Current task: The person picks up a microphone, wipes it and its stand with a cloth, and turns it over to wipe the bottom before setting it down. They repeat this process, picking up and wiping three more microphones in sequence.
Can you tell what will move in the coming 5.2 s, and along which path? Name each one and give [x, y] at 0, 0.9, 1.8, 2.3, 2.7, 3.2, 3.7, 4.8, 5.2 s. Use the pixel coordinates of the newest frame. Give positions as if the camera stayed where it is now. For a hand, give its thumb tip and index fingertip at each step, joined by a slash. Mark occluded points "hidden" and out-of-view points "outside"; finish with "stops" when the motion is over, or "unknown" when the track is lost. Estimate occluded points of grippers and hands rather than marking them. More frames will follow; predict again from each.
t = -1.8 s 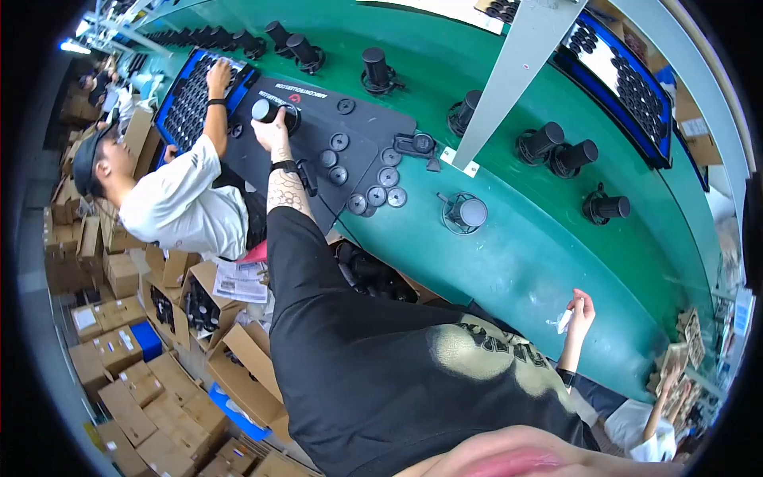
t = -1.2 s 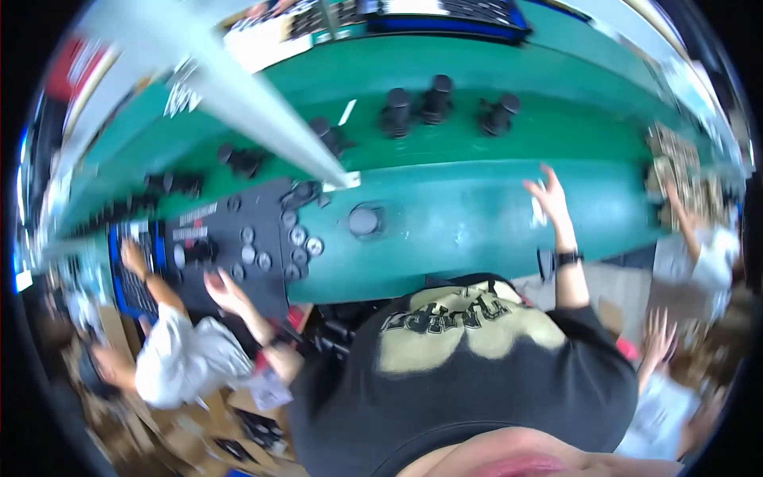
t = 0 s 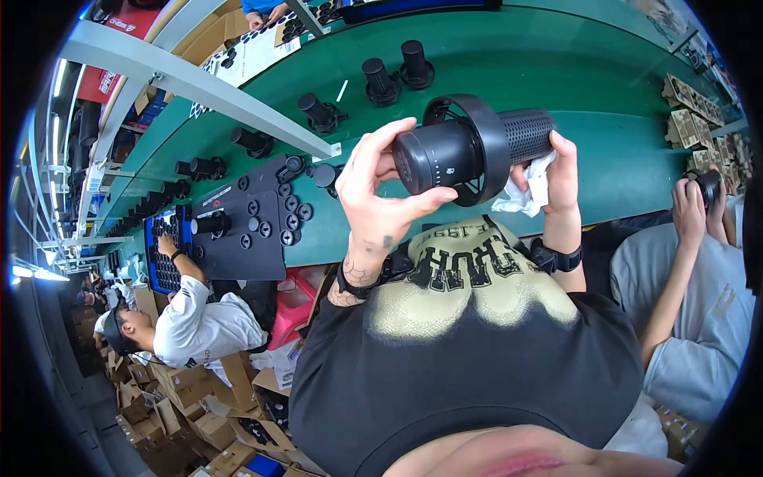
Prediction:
white wiping cloth: [527, 191] [529, 77] [501, 118] [520, 192] [521, 187] [521, 191] [528, 190] [494, 74] [537, 119]
black microphone with ring mount: [473, 148] [470, 110] [452, 44] outside hidden hidden hidden [653, 78] [653, 78]
black microphone with ring mount: [415, 66] [415, 66] [415, 66] [415, 66] [415, 66] [415, 66] [415, 66] [482, 64] [498, 107]
left hand: [457, 193]/[400, 118] [505, 207]/[436, 169] [523, 146]/[483, 116] [634, 16]/outside unknown
right hand: [557, 129]/[512, 143] outside [507, 66]/[492, 64] [523, 191]/[527, 186] [523, 188]/[527, 183] [523, 188]/[527, 183] [580, 154]/[582, 145] [480, 61]/[501, 48] [528, 74]/[514, 85]

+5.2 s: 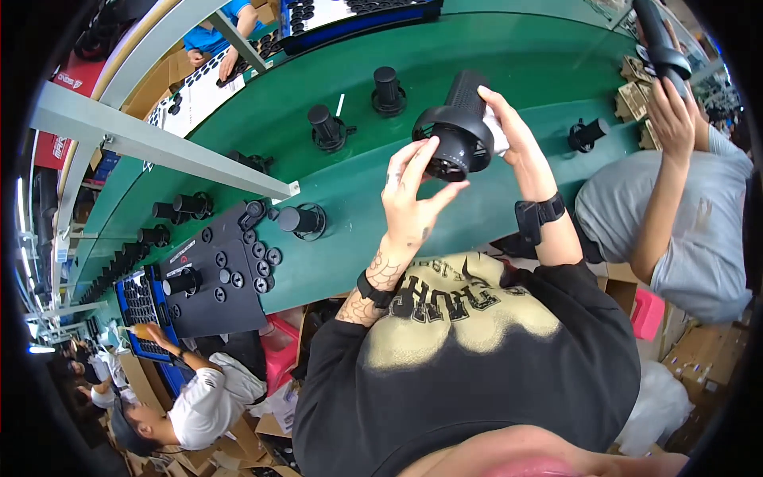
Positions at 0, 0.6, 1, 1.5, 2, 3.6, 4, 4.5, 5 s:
white wiping cloth: [496, 131] [502, 206] [448, 197] [442, 198] [437, 149] [487, 211] [486, 214] [498, 209] [471, 262]
black microphone with ring mount: [662, 48] [662, 48] [662, 48] [662, 48] [662, 48] [662, 48] [620, 80] [541, 168] [414, 303]
black microphone with ring mount: [457, 125] [510, 237] [367, 250] [305, 256] [301, 262] hidden hidden hidden hidden
left hand: [463, 182]/[435, 136] [481, 242]/[454, 187] [387, 261]/[374, 243] [328, 260]/[304, 267] [254, 312]/[248, 305] [507, 151]/[502, 151] [571, 78]/[576, 104] [476, 195]/[481, 194] [436, 313]/[422, 301]
right hand: [483, 88]/[469, 101] [511, 140]/[472, 143] [425, 180]/[429, 157] [432, 177]/[440, 167] [426, 128]/[451, 109] [492, 205]/[494, 199] [491, 208]/[493, 202] [518, 176]/[490, 162] [463, 220]/[437, 194]

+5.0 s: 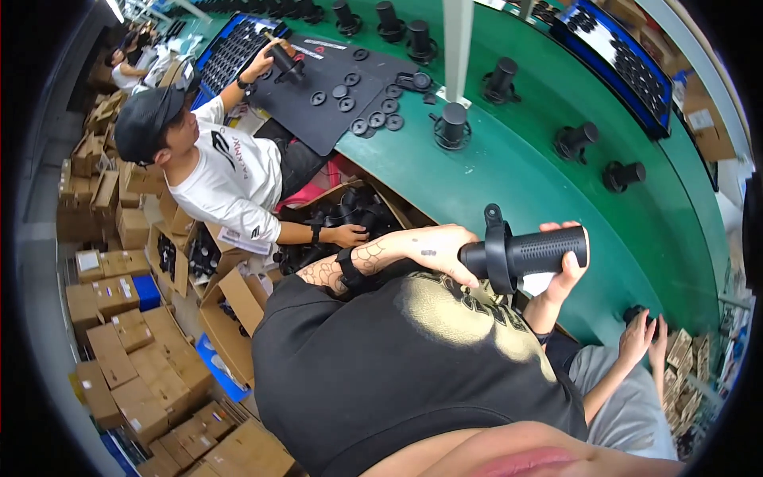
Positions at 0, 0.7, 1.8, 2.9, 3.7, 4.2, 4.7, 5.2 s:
white wiping cloth: [536, 281] [539, 205] [439, 254] [503, 252] [540, 257] [635, 211] [649, 250] [649, 233]
black microphone with ring mount: [522, 255] [518, 179] [399, 232] [355, 245] hidden hidden hidden hidden
black microphone with ring mount: [622, 176] [622, 176] [622, 176] [622, 176] [622, 176] [643, 198] [653, 215] [645, 210]
left hand: [476, 284]/[470, 268] [377, 110]/[354, 96] [402, 248]/[383, 215] [357, 252]/[361, 253] [348, 246]/[354, 248] [320, 245]/[328, 251] [435, 181]/[440, 166] [563, 259]/[585, 218]
right hand: [568, 252]/[566, 220] [563, 170]/[550, 160] [438, 218]/[429, 230] [507, 225]/[501, 224] [553, 238]/[547, 234] [640, 195]/[665, 201] [670, 229]/[677, 233] [685, 200]/[666, 160]

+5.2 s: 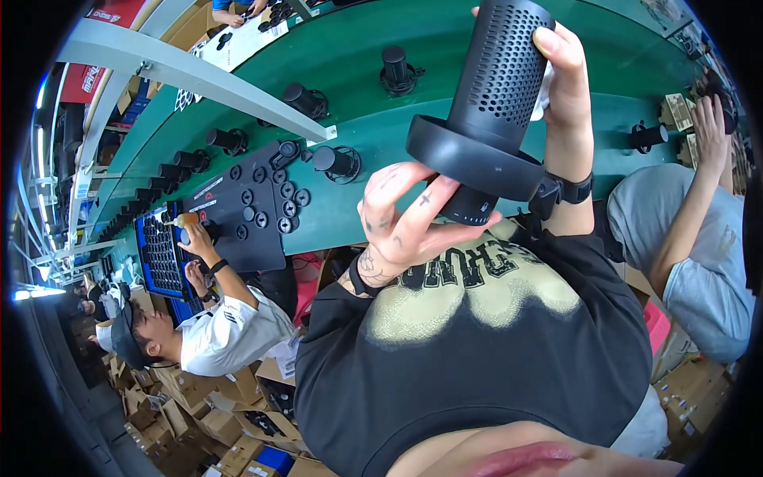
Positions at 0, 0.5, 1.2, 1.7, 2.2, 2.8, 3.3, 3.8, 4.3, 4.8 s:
white wiping cloth: [542, 98] [534, 78] [460, 118] [458, 100] [434, 76] [493, 84] [535, 51] [459, 153] [449, 142] [461, 54]
black microphone with ring mount: [491, 119] [462, 120] [368, 101] [393, 103] [420, 140] [359, 164] [391, 193] [381, 190] stops
black microphone with ring mount: [467, 57] [467, 57] [467, 57] [467, 57] [467, 57] [467, 57] [529, 60] [441, 161] [419, 178] [419, 178]
black microphone with ring mount: [397, 70] [397, 70] [397, 70] [397, 70] [397, 70] [397, 70] [397, 70] [397, 70] [397, 70] [451, 62]
left hand: [488, 206]/[458, 173] [474, 195]/[416, 161] [431, 154]/[425, 130] [420, 142]/[427, 144] [386, 127]/[459, 154] [382, 198]/[385, 179] [401, 207]/[377, 194] [398, 201]/[370, 188] [381, 225]/[356, 212] [360, 254]/[340, 246]
right hand: [541, 30]/[489, 14] [522, 8]/outside [507, 113]/[493, 62] [437, 116]/[430, 100] [422, 84]/[414, 64] [488, 75]/[480, 71] [526, 54]/[534, 35] [453, 162]/[452, 130] [440, 152]/[426, 98] [452, 67]/[448, 32]

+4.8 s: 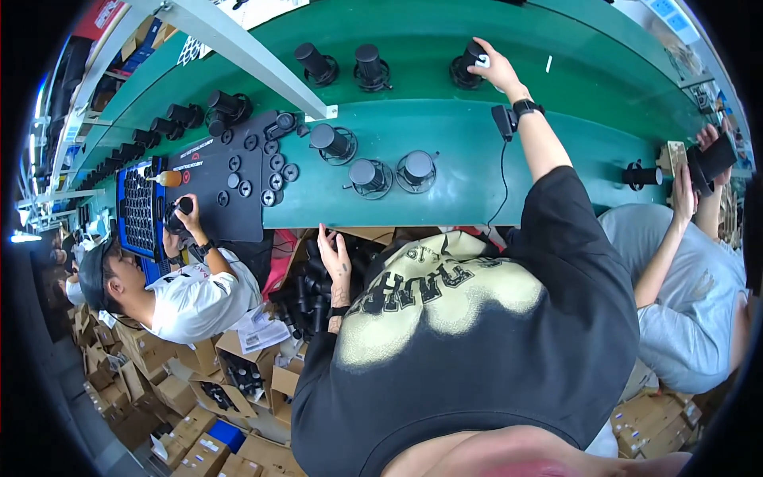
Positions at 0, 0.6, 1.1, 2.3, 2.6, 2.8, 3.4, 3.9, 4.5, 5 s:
white wiping cloth: [482, 61] [539, 130] [470, 143] [521, 187] [520, 192] [520, 184] stops
black microphone with ring mount: [470, 66] [513, 94] [477, 147] stops
black microphone with ring mount: [371, 68] [371, 68] [371, 68] [395, 70] [410, 61] [400, 41] [414, 78] [420, 84] [394, 96] [257, 16]
left hand: [339, 236]/[321, 225] [327, 197]/[310, 176] [394, 180]/[395, 150] [408, 72]/[403, 43] [410, 49]/[403, 31] [347, 15]/[368, 24] [359, 18]/[400, 28] [354, 11]/[403, 17] outside outside
right hand: [470, 70]/[474, 37] [546, 96]/[534, 98] [464, 149]/[474, 120] [519, 187]/[526, 182] [517, 189]/[525, 184] [519, 184]/[526, 179] stops

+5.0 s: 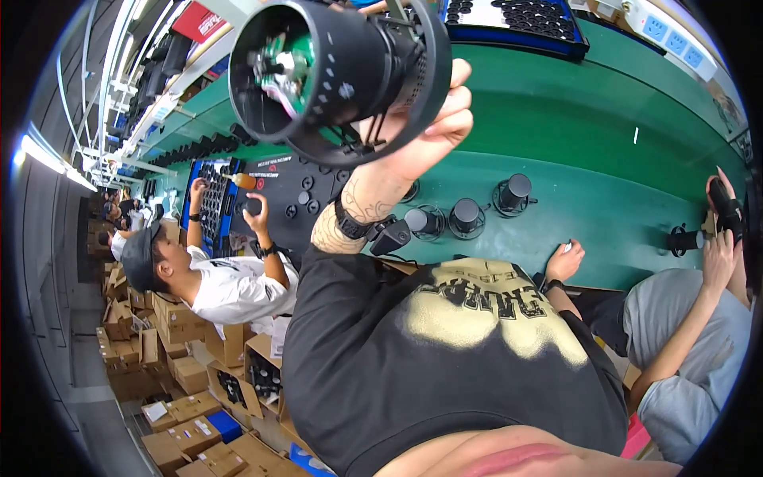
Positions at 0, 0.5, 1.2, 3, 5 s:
black microphone with ring mount: [340, 74] [374, 61] [456, 177] [455, 168] [455, 168]
black microphone with ring mount: [412, 106] [412, 106] [412, 106] [526, 131] [487, 171]
black microphone with ring mount: hidden hidden [399, 124] hidden [444, 97]
left hand: [394, 53]/[432, 41] [424, 80]/[460, 71] [455, 173]/[456, 152] [487, 60]/[505, 96] [425, 84]/[423, 81]

